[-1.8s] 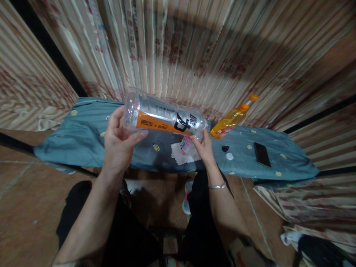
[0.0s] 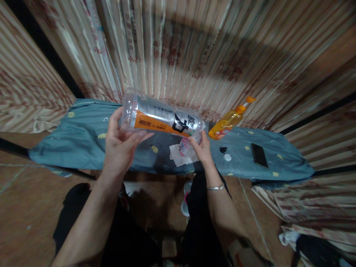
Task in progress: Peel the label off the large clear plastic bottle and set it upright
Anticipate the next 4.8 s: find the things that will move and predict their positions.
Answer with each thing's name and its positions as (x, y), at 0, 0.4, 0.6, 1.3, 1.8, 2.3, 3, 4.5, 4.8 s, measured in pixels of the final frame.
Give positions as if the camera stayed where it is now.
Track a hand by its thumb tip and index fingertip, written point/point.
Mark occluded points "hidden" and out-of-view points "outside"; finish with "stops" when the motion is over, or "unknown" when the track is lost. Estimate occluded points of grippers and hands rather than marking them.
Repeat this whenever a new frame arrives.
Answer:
left hand: (148, 133)/(131, 111) (147, 133)/(129, 109) (147, 132)/(132, 110) (148, 130)/(133, 108) (148, 130)/(135, 110) (154, 133)/(136, 110) (151, 129)/(134, 115) stops

